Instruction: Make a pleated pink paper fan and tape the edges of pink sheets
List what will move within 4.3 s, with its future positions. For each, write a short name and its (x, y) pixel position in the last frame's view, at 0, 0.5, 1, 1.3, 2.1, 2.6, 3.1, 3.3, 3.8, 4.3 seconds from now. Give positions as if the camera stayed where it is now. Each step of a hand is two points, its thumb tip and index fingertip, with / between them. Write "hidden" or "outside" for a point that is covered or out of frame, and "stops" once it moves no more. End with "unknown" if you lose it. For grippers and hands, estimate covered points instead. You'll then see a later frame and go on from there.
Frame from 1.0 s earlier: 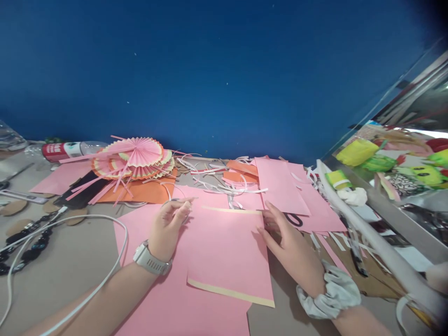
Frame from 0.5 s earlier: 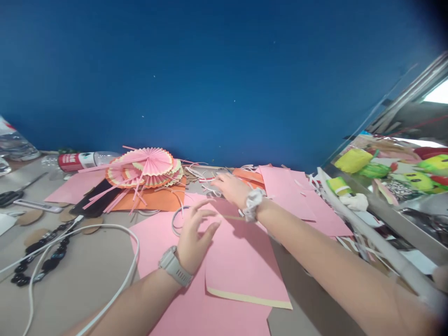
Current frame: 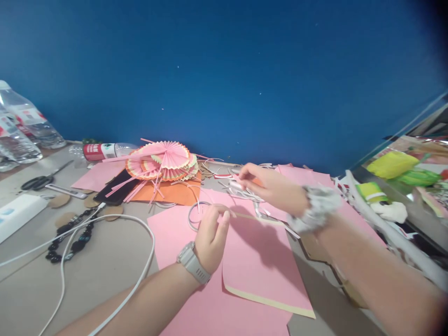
thin pink paper strip with white tape backing: (239, 180) (266, 250) (271, 228) (268, 223) (265, 225) stops
left hand: (225, 214)/(233, 218) (266, 258)/(264, 272) (258, 242)/(263, 251) (255, 240)/(263, 249) (254, 239)/(261, 242) (252, 239)/(261, 244) (256, 249)/(262, 256) stops
right hand: (241, 183)/(239, 185) (274, 248)/(272, 256) (270, 249)/(260, 237) (266, 248)/(256, 234) (266, 248)/(251, 233) (265, 249)/(252, 235) (267, 250)/(259, 246) stops

